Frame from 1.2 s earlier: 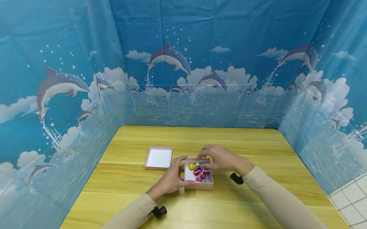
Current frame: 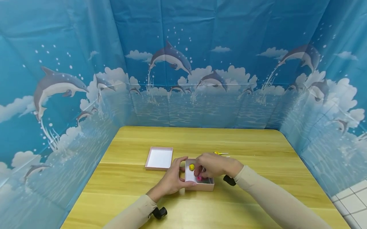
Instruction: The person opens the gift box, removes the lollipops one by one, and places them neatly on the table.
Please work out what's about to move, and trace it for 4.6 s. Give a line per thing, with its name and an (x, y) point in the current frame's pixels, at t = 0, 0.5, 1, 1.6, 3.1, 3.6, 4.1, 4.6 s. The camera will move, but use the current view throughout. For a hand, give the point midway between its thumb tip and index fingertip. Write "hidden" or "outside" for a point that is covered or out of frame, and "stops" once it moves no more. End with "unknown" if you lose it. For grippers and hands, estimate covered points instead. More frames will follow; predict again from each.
pink lollipop: (199, 179) (198, 173) (201, 167) (207, 160) (218, 164) stops
right hand: (204, 176) (203, 169) (207, 163) (216, 157) (228, 164) (229, 165) (229, 165) (229, 162)

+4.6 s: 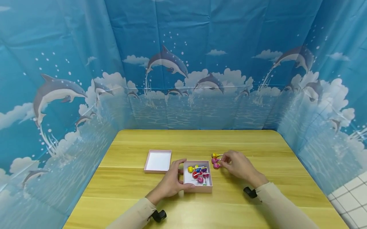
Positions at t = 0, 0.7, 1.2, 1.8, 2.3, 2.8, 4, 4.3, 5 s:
pink lollipop: (200, 179) (200, 179) (200, 179) (201, 178) (199, 176) (198, 178) (201, 169) (202, 168) (205, 165)
right hand: (227, 163) (208, 173) (206, 180) (205, 181) (205, 181) (204, 179) (205, 170) (206, 169) (209, 165)

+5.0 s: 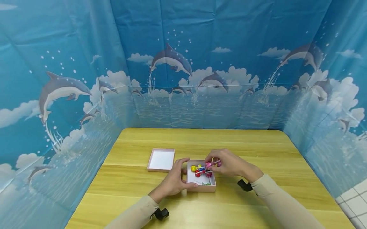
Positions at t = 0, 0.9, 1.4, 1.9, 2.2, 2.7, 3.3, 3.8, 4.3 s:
pink lollipop: (208, 165) (215, 163) (218, 162) (221, 166) (220, 169) (220, 171) (220, 170) (220, 170) hidden
right hand: (213, 165) (219, 164) (223, 164) (226, 167) (226, 170) (226, 172) (226, 171) (223, 169) (218, 165)

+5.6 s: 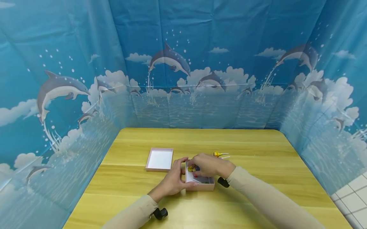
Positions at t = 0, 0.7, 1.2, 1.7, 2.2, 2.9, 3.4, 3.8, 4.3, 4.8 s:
yellow lollipop: (191, 169) (189, 172) (189, 173) (192, 169) (196, 166) (201, 164) (204, 162) (208, 160) (213, 160) (219, 165)
right hand: (196, 172) (198, 170) (198, 173) (200, 170) (204, 166) (209, 164) (213, 164) (214, 159) (218, 160) (225, 164)

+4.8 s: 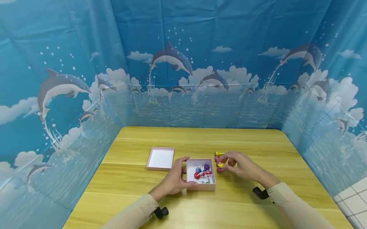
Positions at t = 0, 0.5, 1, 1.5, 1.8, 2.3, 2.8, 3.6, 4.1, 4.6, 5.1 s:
yellow lollipop: (220, 165) (222, 169) (222, 173) stops
right hand: (226, 164) (228, 169) (227, 172) (226, 174) (226, 174) (226, 174) (227, 173) (215, 165) (206, 167) (201, 172) (200, 174)

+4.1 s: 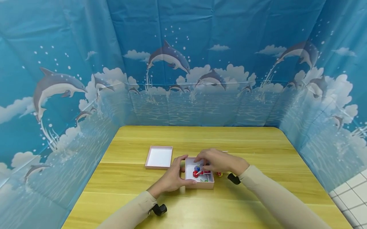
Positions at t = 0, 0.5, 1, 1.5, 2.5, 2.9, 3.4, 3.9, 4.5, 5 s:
blue lollipop: (197, 169) (197, 169) (195, 170) (195, 169) (198, 164) (200, 161) (205, 157) (211, 153) (219, 151) (224, 150)
right hand: (204, 165) (199, 171) (198, 173) (198, 171) (202, 165) (204, 163) (209, 158) (215, 154) (223, 152) (228, 150)

